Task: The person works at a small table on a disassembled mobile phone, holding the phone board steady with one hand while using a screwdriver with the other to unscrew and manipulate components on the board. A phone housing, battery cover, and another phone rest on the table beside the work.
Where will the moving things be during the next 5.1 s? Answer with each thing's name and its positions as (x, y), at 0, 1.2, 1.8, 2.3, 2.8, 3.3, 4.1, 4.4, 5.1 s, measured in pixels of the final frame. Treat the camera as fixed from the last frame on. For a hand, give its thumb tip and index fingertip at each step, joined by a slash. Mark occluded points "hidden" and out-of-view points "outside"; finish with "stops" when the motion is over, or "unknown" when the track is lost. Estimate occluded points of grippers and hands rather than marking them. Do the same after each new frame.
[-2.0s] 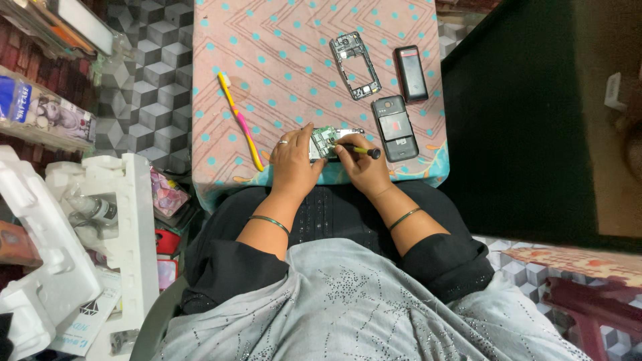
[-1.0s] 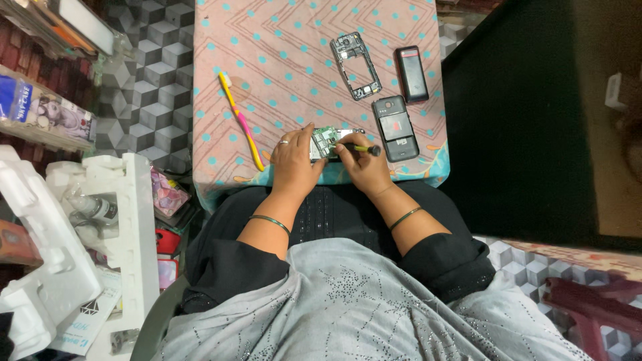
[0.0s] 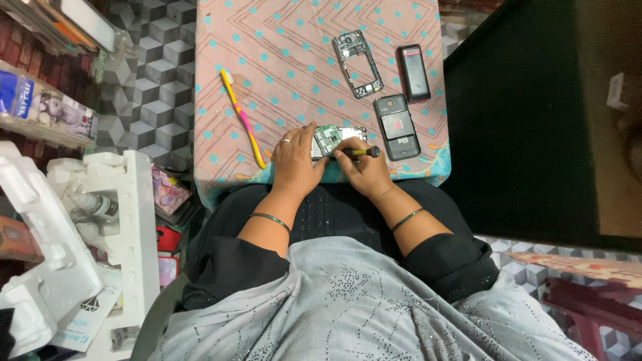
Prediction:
yellow and black screwdriver: (358, 152) (366, 145) (364, 145) (371, 143) (371, 143) (372, 142) (371, 142) stops
right hand: (337, 155)/(338, 149) (346, 144)/(349, 145) (343, 143)/(347, 142) (349, 139)/(351, 138) (350, 140)/(354, 138) (352, 140)/(355, 139) (350, 138)/(351, 135) (347, 141)/(349, 137) (345, 142)/(348, 138)

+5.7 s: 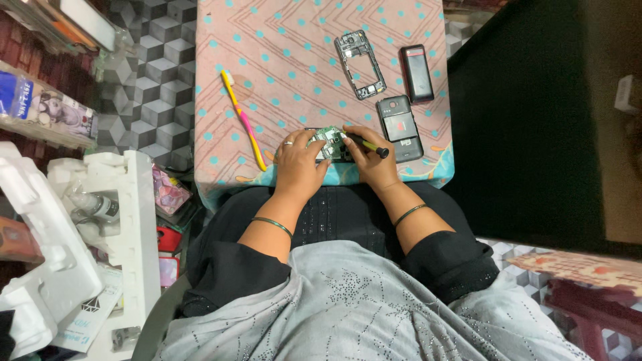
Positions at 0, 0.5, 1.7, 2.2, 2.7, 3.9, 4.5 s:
yellow and black screwdriver: (367, 144) (367, 144) (375, 144) (359, 157) (354, 153) (386, 147) (361, 158)
left hand: (328, 163)/(323, 144) (328, 163)/(323, 144) (327, 162)/(323, 143) (324, 162)/(312, 118) (325, 162)/(313, 120) (326, 163)/(313, 125) (326, 163)/(316, 124)
right hand: (344, 138)/(345, 126) (344, 139)/(345, 130) (350, 139)/(349, 134) (337, 152)/(338, 140) (334, 149)/(336, 138) (361, 142)/(360, 134) (340, 155)/(341, 144)

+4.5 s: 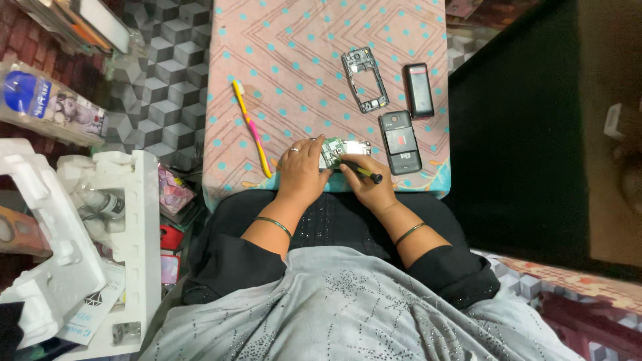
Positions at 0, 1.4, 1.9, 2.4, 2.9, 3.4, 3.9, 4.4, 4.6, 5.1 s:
yellow and black screwdriver: (361, 170) (361, 170) (361, 170) (362, 168) (360, 171) (358, 169) (351, 161) (351, 160) (349, 160) (363, 164)

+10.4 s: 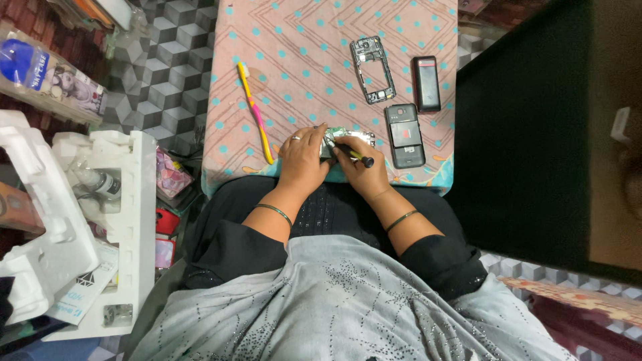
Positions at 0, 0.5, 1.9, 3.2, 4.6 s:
yellow and black screwdriver: (352, 153) (350, 154) (369, 158) (365, 152) (367, 152)

